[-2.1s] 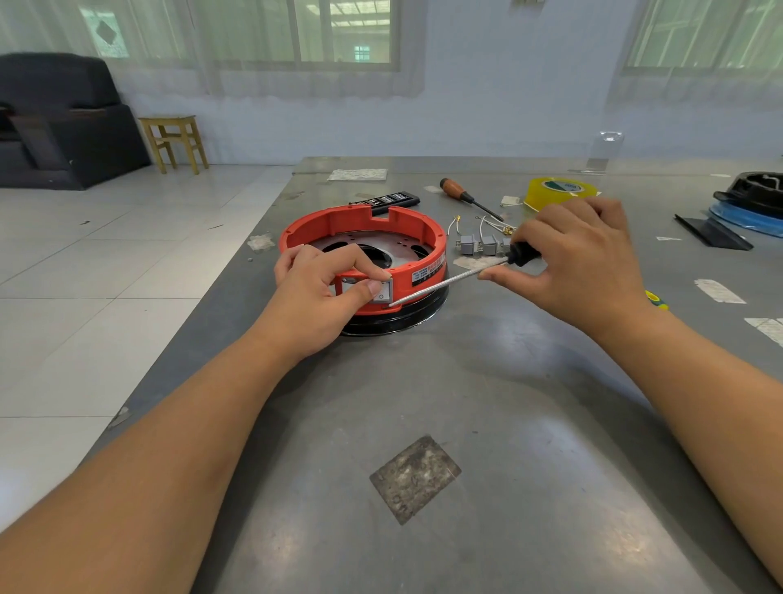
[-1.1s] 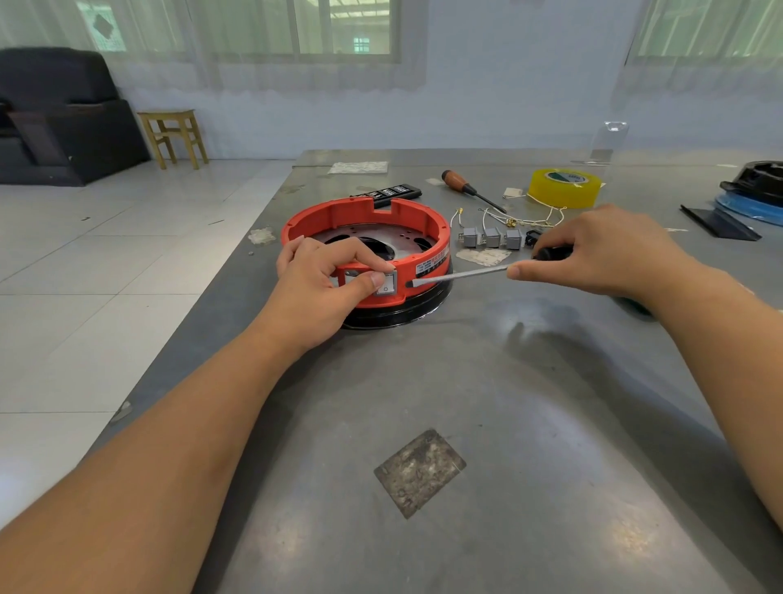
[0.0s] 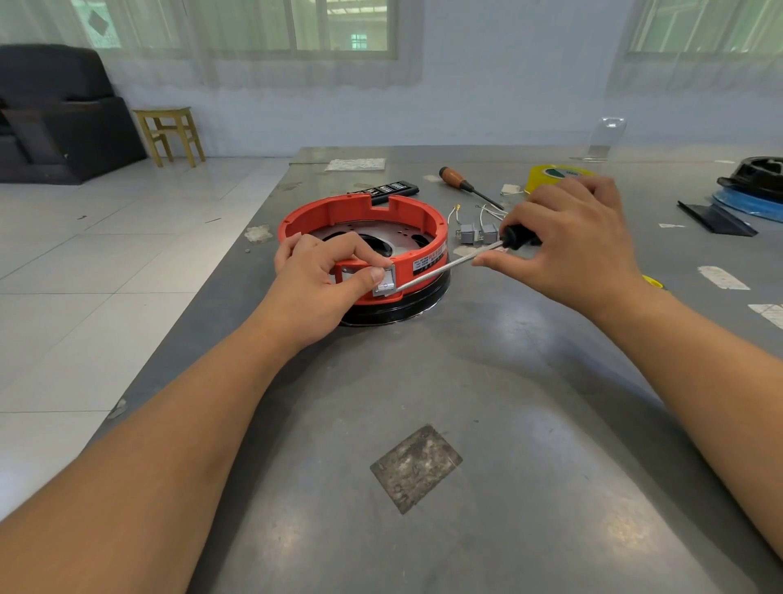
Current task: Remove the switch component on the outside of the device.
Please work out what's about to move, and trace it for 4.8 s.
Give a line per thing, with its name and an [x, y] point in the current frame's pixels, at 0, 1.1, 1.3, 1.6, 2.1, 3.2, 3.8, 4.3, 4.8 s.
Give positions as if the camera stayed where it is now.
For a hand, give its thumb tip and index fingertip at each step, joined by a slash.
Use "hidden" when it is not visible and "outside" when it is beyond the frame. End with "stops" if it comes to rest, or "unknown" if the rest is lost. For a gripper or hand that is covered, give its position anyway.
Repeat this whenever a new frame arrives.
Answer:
round red and black appliance base: [363, 255] [363, 255] [363, 255] [363, 255] [360, 248] [361, 245] [354, 242] stops
teal and black screwdriver: [514, 238] [510, 299] [475, 313] [465, 324] [460, 329] stops
small gray switch block: [384, 280] [384, 280] [384, 280] [384, 280] [388, 278] [432, 268] hidden hidden [448, 232]
left hand: [377, 264]/[384, 255] [377, 264]/[387, 252] [377, 266]/[387, 251] [378, 265]/[378, 240] [384, 273]/[376, 244] [407, 290]/[403, 251] [390, 272]/[378, 263] [387, 271]/[377, 261] [395, 274]/[380, 255]
right hand: [477, 252]/[516, 236] [484, 306]/[508, 300] [449, 326]/[474, 308] [435, 336]/[455, 317] [372, 298]/[382, 260] [427, 281]/[428, 251] [442, 224]/[446, 209] [439, 233]/[443, 223] [441, 259]/[445, 265]

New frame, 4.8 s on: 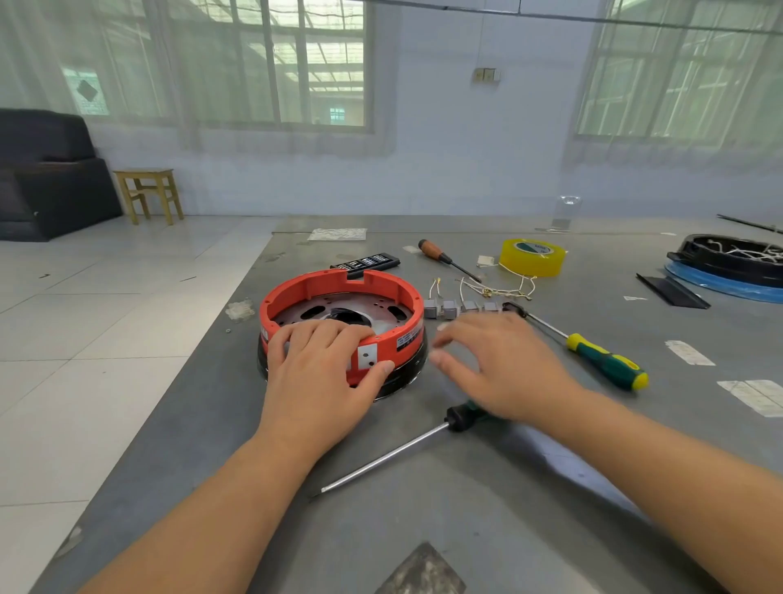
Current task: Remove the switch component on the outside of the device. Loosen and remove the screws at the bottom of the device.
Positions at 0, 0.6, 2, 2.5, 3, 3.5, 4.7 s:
round red and black appliance base: [343, 328] [341, 332] [401, 300] [448, 271] [415, 253] [407, 249] [390, 255]
teal and black screwdriver: [459, 418] [523, 393] [606, 354] stops
green and yellow screwdriver: [579, 344] [579, 344] [579, 344] [579, 344] [579, 344] [579, 344] [557, 335]
left hand: [385, 363]/[369, 340] [375, 391]/[354, 345] [417, 384]/[392, 344] [433, 356]/[411, 313] [342, 312]/[363, 300] [414, 323]/[394, 308] [387, 335]/[374, 320]
right hand: [431, 349]/[434, 350] [522, 402]/[512, 384] [535, 339]/[538, 322] [433, 333]/[415, 336] [446, 331]/[451, 314] [446, 320]/[451, 305] [584, 351]/[578, 348]

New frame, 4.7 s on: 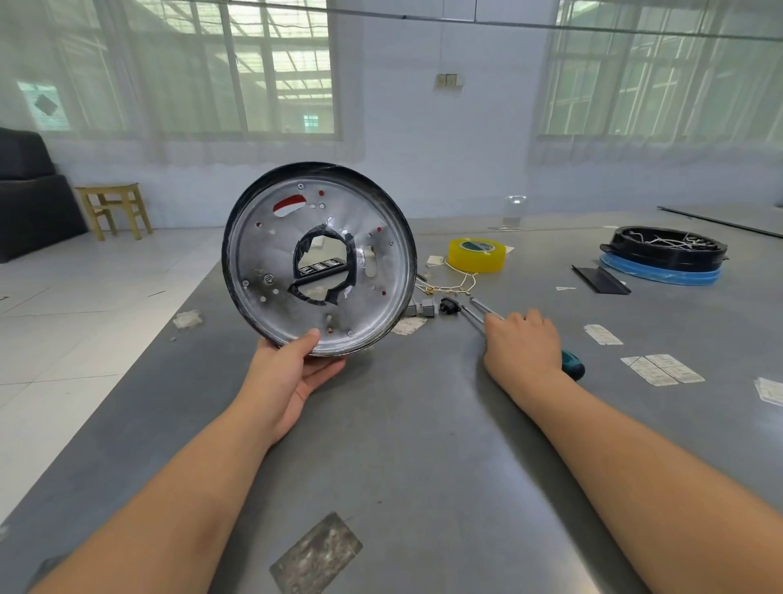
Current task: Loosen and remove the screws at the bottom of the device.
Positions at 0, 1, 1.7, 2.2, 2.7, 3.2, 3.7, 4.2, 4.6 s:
round red and black appliance base: [319, 260] [268, 248] [268, 249] [269, 249] [269, 249] [313, 254] [322, 264] [311, 261] [291, 263]
green and yellow screwdriver: [480, 325] [355, 360] [337, 365] [340, 364] [338, 364] [348, 363] [348, 373] [348, 363] [334, 363]
small metal screw: hidden [283, 325] [283, 325] [283, 325] [283, 325] [283, 325] [285, 345] [275, 342] [260, 348]
left hand: [318, 333]/[309, 321] [261, 314]/[261, 312] [271, 322]/[269, 316] [274, 325]/[268, 321] [273, 324]/[266, 319] [283, 321]/[272, 307] [290, 325]/[275, 311] [285, 324]/[271, 312] [270, 325]/[253, 315]
right hand: [503, 338]/[497, 335] [359, 361]/[347, 351] [342, 367]/[329, 357] [343, 367]/[332, 358] [343, 368]/[330, 361] [357, 364]/[338, 371] [353, 375]/[345, 379] [366, 383]/[334, 346] [351, 363]/[352, 339]

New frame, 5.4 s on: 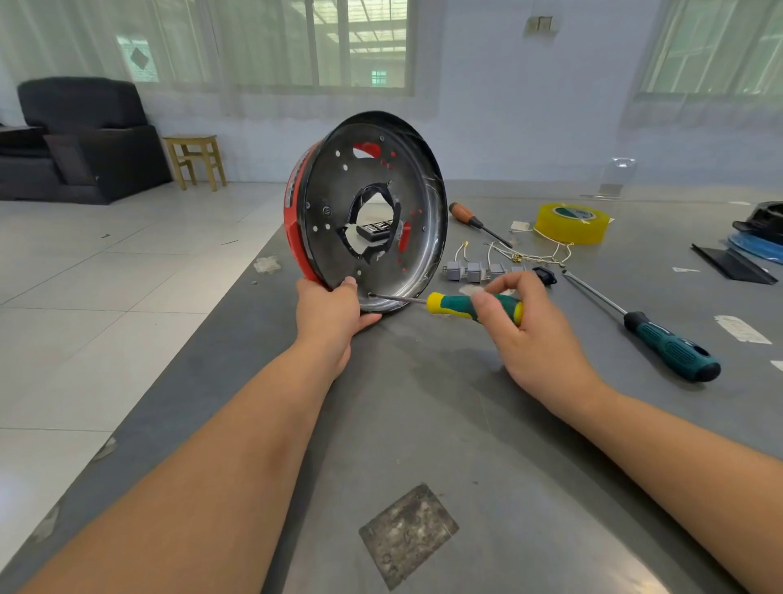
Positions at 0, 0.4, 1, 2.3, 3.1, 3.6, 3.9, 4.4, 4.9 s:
right hand: [476, 292]/[486, 296] [475, 297]/[478, 269] [482, 294]/[485, 292] [464, 309]/[477, 277] [493, 292]/[487, 269] [481, 309]/[490, 264] [486, 296]/[493, 273] [487, 294]/[491, 264] [496, 293]/[492, 261]

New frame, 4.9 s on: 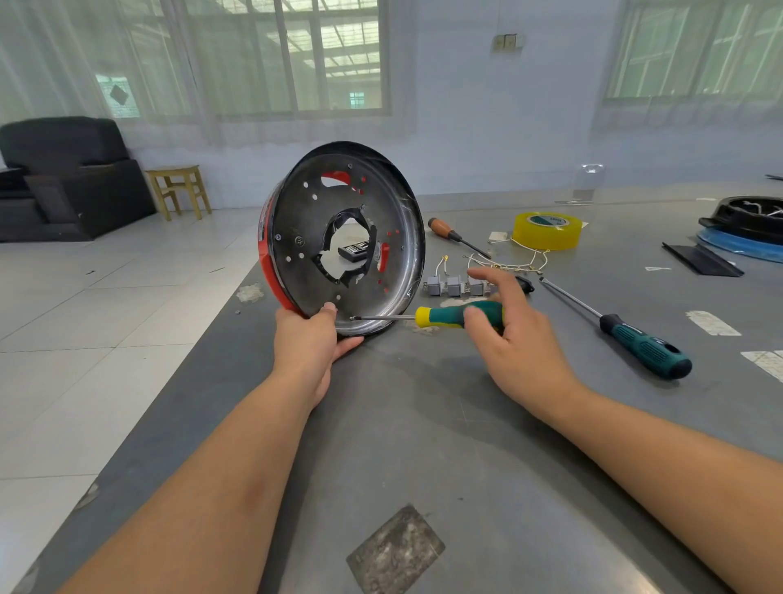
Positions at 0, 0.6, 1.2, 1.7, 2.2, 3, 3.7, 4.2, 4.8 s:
green and yellow screwdriver: [427, 316] [430, 319] [434, 321] [439, 328] [444, 345] [423, 376] stops
right hand: [471, 307]/[464, 277] [469, 297]/[469, 284] [464, 329]/[464, 303] [463, 334]/[463, 310] [475, 330]/[463, 318] [383, 325]/[389, 330] [364, 317]/[372, 315] [529, 285]/[525, 285] [514, 295]/[513, 290]

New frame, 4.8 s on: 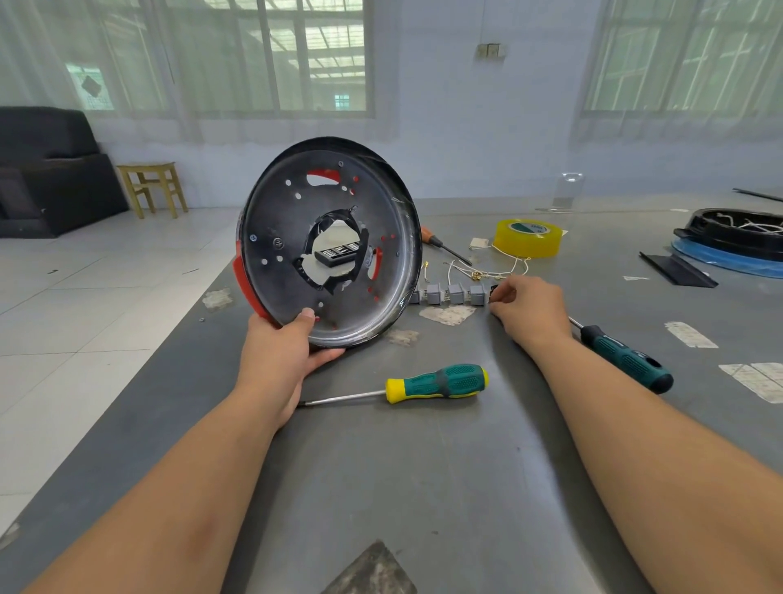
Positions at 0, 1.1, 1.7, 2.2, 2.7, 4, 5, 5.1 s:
round red and black appliance base: [328, 242] [329, 241] [330, 241] [356, 243] [343, 226] [311, 240] [307, 243] [305, 244]
green and yellow screwdriver: [399, 389] [399, 389] [399, 389] [399, 389] [399, 389] [403, 388] [420, 347] [420, 347]
left hand: [307, 312]/[296, 302] [298, 295]/[298, 294] [299, 295]/[298, 293] [274, 262]/[314, 289] [330, 283]/[307, 270] [306, 320]/[287, 302] [308, 331]/[280, 306] [308, 331]/[279, 307]
right hand: [495, 304]/[493, 299] [512, 307]/[493, 296] [515, 307]/[502, 302] [433, 278]/[430, 278] [379, 311]/[371, 295] [427, 394]/[416, 370] [441, 358]/[438, 344] [442, 356]/[437, 343]

